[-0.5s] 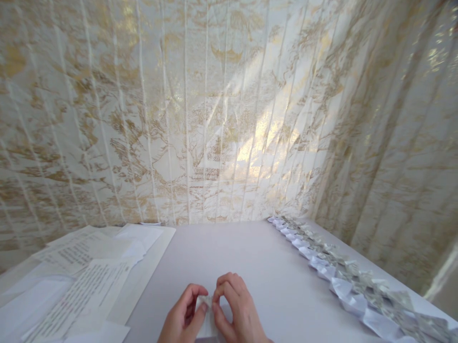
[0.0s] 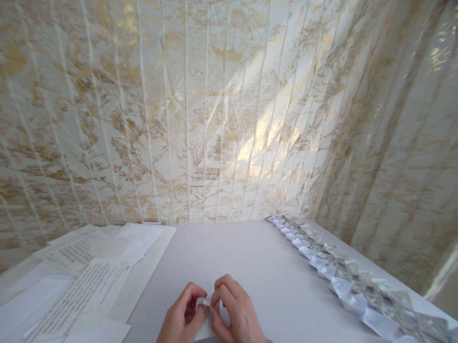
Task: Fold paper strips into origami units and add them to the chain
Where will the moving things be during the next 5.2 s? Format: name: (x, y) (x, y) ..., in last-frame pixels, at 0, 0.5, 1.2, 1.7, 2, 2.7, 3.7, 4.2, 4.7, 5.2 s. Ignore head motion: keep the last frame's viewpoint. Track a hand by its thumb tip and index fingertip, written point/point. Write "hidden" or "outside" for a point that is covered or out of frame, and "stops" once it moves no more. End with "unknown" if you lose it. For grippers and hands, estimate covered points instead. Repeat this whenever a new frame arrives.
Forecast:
small folded printed paper: (207, 314) (210, 314) (213, 307) (211, 309) (213, 311) (214, 304) (214, 296) (211, 288) (210, 289) (213, 296)
left hand: (208, 301)/(205, 304) (209, 302)/(202, 309) (210, 297)/(203, 314) (204, 293)/(194, 304) (211, 301)/(205, 304) (210, 299)/(201, 316) (208, 291)/(209, 307) (207, 298)/(207, 280) (206, 299)/(207, 286) (208, 297)/(208, 293)
right hand: (218, 309)/(213, 311) (212, 302)/(216, 302) (221, 288)/(223, 296) (220, 291)/(221, 297) (214, 293)/(216, 306) (220, 289)/(221, 303) (219, 286)/(215, 297) (219, 296)/(212, 287) (216, 303)/(210, 294) (219, 292)/(216, 304)

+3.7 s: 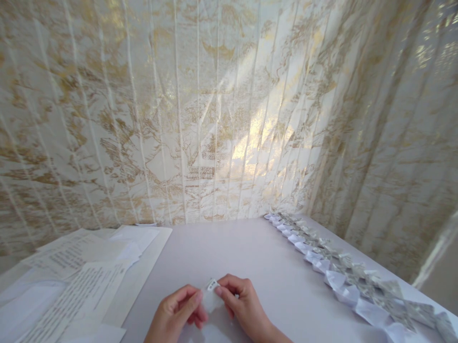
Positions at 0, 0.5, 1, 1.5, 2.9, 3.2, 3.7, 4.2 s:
small folded printed paper: (210, 295) (208, 287) (207, 288) (209, 295) (210, 301) (213, 304) (214, 304) (215, 308)
left hand: (204, 290)/(205, 306) (203, 297)/(204, 279) (203, 298)/(203, 285) (204, 297)/(205, 293) (207, 293)/(195, 304) (208, 296)/(199, 303) (211, 301)/(211, 305) (209, 297)/(211, 313)
right hand: (215, 285)/(211, 296) (215, 295)/(208, 286) (212, 302)/(206, 293) (215, 291)/(213, 303) (214, 289)/(220, 285) (206, 304)/(214, 293) (210, 295)/(211, 309) (211, 294)/(213, 321)

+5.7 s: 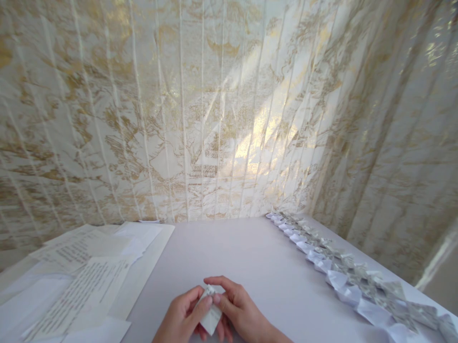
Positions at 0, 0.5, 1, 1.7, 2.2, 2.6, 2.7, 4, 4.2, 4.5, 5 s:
small folded printed paper: (211, 309) (210, 300) (214, 296) (207, 295) (210, 295) (210, 293) (210, 293) (207, 294) (211, 289) (208, 287) (207, 291)
left hand: (214, 294)/(215, 310) (208, 288)/(212, 307) (209, 294)/(213, 297) (208, 289)/(210, 308) (209, 291)/(217, 304) (212, 294)/(213, 307) (212, 293)/(213, 307) (211, 295)/(212, 310) (210, 296)/(213, 301) (210, 293)/(212, 290) (209, 294)/(210, 297)
right hand: (214, 293)/(203, 286) (212, 293)/(216, 294) (214, 308)/(212, 302) (211, 302)/(210, 305) (215, 290)/(224, 296) (213, 292)/(224, 297) (213, 293)/(224, 295) (214, 293)/(207, 288) (216, 286)/(208, 282) (219, 284)/(208, 280) (206, 302)/(205, 295)

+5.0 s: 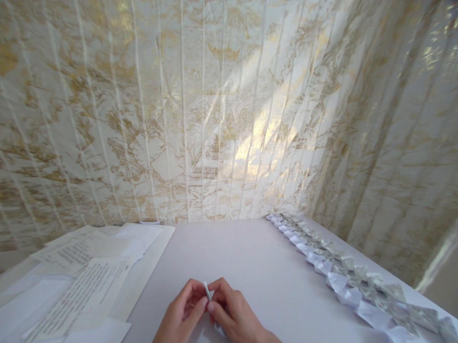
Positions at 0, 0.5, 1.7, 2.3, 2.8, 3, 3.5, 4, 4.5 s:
small folded printed paper: (208, 293) (208, 296) (210, 303) (210, 306) (210, 312) (215, 305) (207, 291) (209, 292) (210, 297)
left hand: (210, 296)/(210, 299) (209, 294)/(210, 298) (208, 297)/(208, 295) (215, 304)/(208, 315) (215, 312)/(207, 327) (214, 311)/(211, 304) (202, 297)/(205, 286) (202, 299)/(205, 288) (208, 296)/(204, 304)
right hand: (206, 304)/(205, 297) (207, 306)/(207, 292) (210, 296)/(208, 300) (211, 295)/(217, 302) (209, 298)/(216, 307) (213, 288)/(220, 298) (216, 292)/(211, 290) (213, 298)/(208, 289) (212, 296)/(215, 302)

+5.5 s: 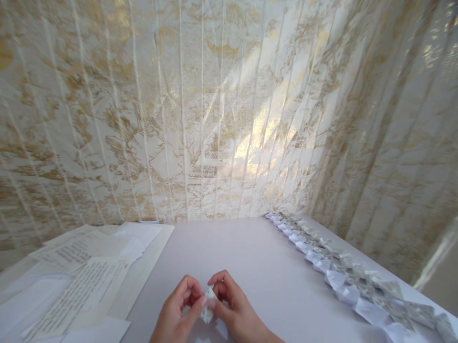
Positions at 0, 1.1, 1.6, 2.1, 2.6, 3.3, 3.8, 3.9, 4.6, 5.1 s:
small folded printed paper: (208, 304) (206, 290) (208, 293) (211, 293) (209, 293) (210, 293) (208, 292) (206, 295) (211, 304) (207, 291)
left hand: (207, 293)/(199, 301) (204, 285)/(204, 296) (206, 292)/(209, 303) (211, 294)/(207, 315) (210, 294)/(204, 315) (209, 294)/(203, 317) (207, 292)/(205, 293) (207, 292)/(205, 294) (205, 301)/(205, 307) (203, 288)/(198, 300)
right hand: (209, 299)/(210, 289) (215, 312)/(203, 295) (207, 301)/(207, 303) (213, 290)/(216, 297) (211, 291)/(211, 294) (211, 289)/(213, 300) (209, 298)/(209, 280) (211, 298)/(211, 284) (215, 299)/(211, 300) (220, 287)/(219, 291)

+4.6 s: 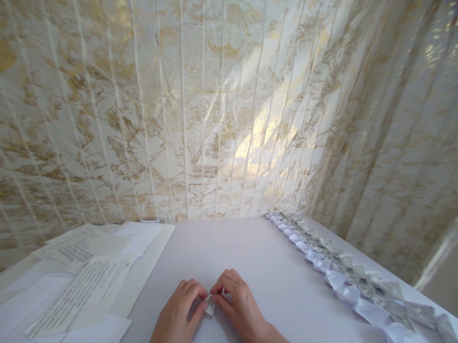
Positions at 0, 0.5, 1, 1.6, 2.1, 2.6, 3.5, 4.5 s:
small folded printed paper: (211, 303) (207, 291) (204, 282) (205, 285) (205, 289) (209, 296) (212, 293) (208, 285)
left hand: (206, 300)/(205, 306) (203, 288)/(199, 298) (196, 277)/(194, 279) (209, 292)/(204, 287) (203, 285)/(198, 286) (208, 292)/(207, 303) (214, 295)/(211, 308) (207, 290)/(208, 292)
right hand: (216, 298)/(212, 299) (221, 287)/(219, 290) (221, 279)/(223, 284) (220, 288)/(220, 291) (216, 290)/(216, 291) (214, 297)/(215, 300) (212, 295)/(217, 292) (220, 279)/(222, 285)

